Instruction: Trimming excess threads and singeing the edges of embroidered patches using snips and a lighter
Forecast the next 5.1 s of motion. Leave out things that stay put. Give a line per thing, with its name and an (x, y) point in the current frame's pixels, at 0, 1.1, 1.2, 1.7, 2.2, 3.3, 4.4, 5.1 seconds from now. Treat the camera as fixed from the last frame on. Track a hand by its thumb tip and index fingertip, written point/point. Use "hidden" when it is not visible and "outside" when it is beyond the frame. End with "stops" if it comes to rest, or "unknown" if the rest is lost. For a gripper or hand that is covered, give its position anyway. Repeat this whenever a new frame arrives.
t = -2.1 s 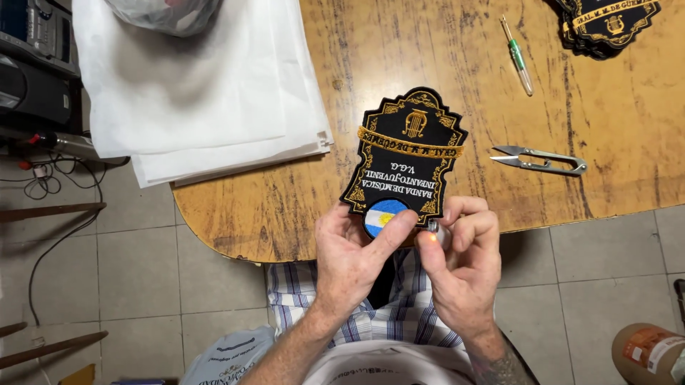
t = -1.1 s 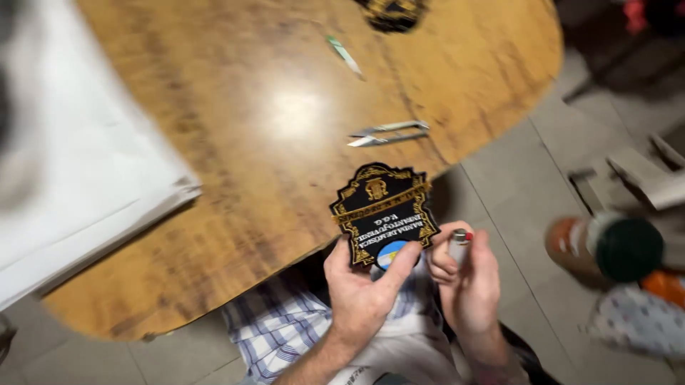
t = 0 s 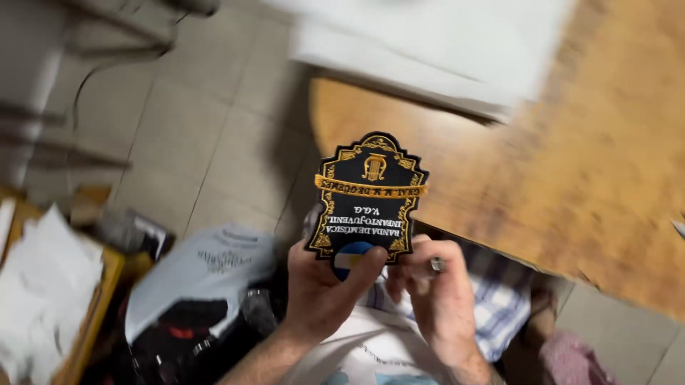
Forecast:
black and gold embroidered patch: (368, 203) (272, 247) (292, 244) (311, 242) (323, 244) (333, 248) (320, 248) (320, 251)
white lighter: (437, 266) (323, 287) (334, 286) (351, 276) (363, 273) (377, 256) (400, 273) (376, 279)
left hand: (377, 245)/(368, 248) (279, 285)/(284, 286) (296, 281)/(297, 277) (311, 277)/(302, 291) (320, 281)/(315, 266) (324, 284)/(318, 286) (343, 267)/(334, 244) (340, 268)/(333, 240)
right hand: (446, 269)/(414, 261) (325, 283)/(323, 282) (334, 282)/(336, 278) (353, 273)/(353, 273) (367, 272)/(370, 265) (381, 261)/(381, 255) (399, 267)/(388, 250) (376, 287)/(387, 272)

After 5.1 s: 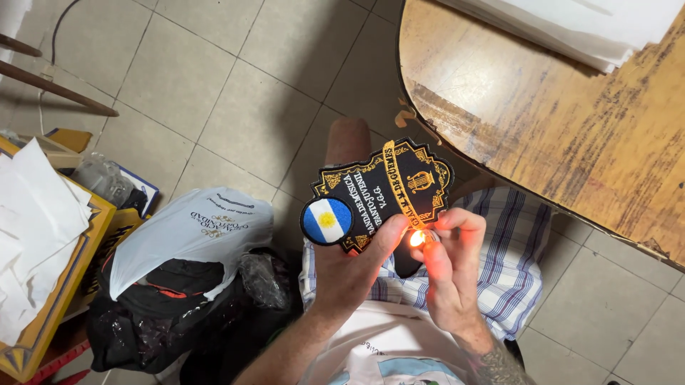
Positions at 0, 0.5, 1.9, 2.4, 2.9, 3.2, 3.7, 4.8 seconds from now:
black and gold embroidered patch: (380, 198) (378, 201) (374, 200) (375, 195) (378, 199) (379, 199) (376, 196) (410, 182)
white lighter: (430, 237) (481, 257) (460, 236) (440, 233) (452, 232) (442, 231) (433, 235) hidden
left hand: (404, 217)/(395, 187) (404, 220)/(379, 174) (395, 216)/(390, 200) (395, 217)/(383, 188) (399, 218)/(385, 186) (400, 216)/(385, 177) (397, 218)/(385, 189) (402, 213)/(400, 215)
right hand: (432, 245)/(442, 230) (424, 241)/(443, 227) (466, 239)/(458, 224) (432, 241)/(462, 239) (446, 230)/(470, 239) (429, 237)/(461, 249) (424, 243)/(454, 253) (520, 216)/(539, 222)

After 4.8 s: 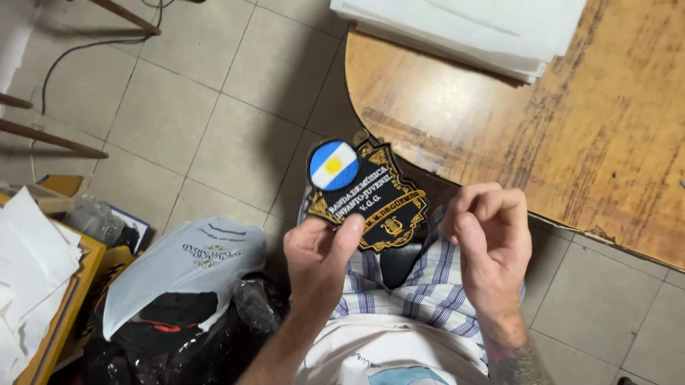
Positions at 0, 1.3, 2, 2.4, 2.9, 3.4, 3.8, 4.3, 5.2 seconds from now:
black and gold embroidered patch: (365, 194) (357, 193) (384, 197) (421, 230) (421, 249) (423, 243) (426, 243) (441, 233) (412, 212)
white lighter: hidden (416, 239) (446, 262) (493, 242) (497, 248) (499, 242) (506, 244) (513, 233) (424, 229)
left hand: (359, 222)/(359, 224) (354, 203)/(352, 197) (360, 197)/(350, 234) (397, 222)/(389, 246) (406, 205)/(403, 243) (381, 205)/(400, 235) (379, 207)/(385, 256) (413, 256)/(405, 265) (398, 236)/(392, 221)
right hand: (464, 215)/(480, 219) (401, 247)/(435, 253) (411, 241)/(415, 258) (457, 208)/(458, 216) (461, 220)/(458, 234) (463, 212)/(458, 222) (470, 213)/(465, 229) (490, 206)/(485, 194) (412, 241)/(442, 256)

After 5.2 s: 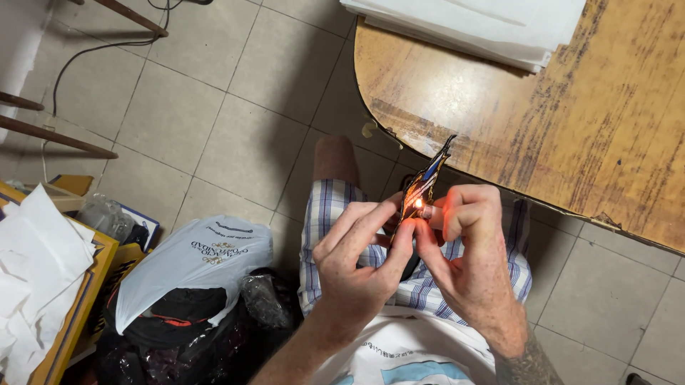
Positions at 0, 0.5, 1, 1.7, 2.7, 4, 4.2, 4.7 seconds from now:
black and gold embroidered patch: (421, 195) (434, 205) (428, 214) (433, 219) outside outside outside hidden
white lighter: (432, 213) (481, 229) (479, 239) (481, 243) outside outside stops
left hand: (408, 219)/(401, 204) (406, 228)/(395, 206) (395, 215)/(390, 247) (401, 215)/(396, 243) (668, 259)/(684, 193) outside outside outside
right hand: (420, 226)/(451, 238) (443, 213)/(450, 175) (430, 222)/(442, 207) (434, 228)/(443, 214) outside outside outside outside

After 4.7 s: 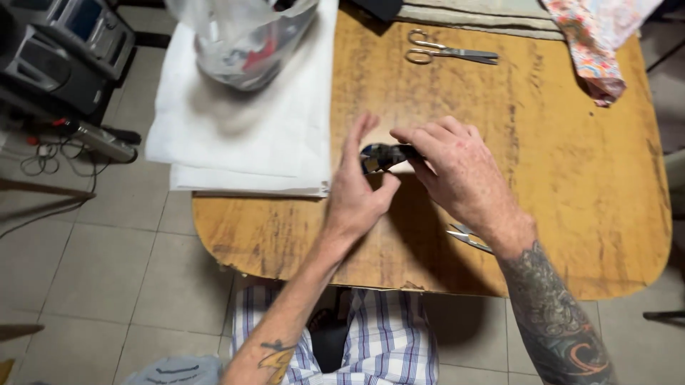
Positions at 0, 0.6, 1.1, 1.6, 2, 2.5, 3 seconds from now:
black and gold embroidered patch: hidden hidden hidden hidden (358, 242) (362, 252) (556, 174)
stack of embroidered patches: (394, 157) (402, 166) (402, 177) (394, 218) (358, 244) (359, 254) (556, 176)
left hand: (390, 180)/(365, 113) (375, 179)/(382, 148) (370, 190)/(376, 165) (358, 232)/(367, 201) (363, 261)/(361, 204) (337, 243)/(370, 210) (348, 275)/(369, 252)
right hand: (419, 174)/(398, 135) (417, 174)/(421, 142) (410, 191)/(409, 160) (408, 229)/(405, 201) (385, 247)/(401, 207) (365, 307)/(394, 220) (573, 190)/(587, 178)

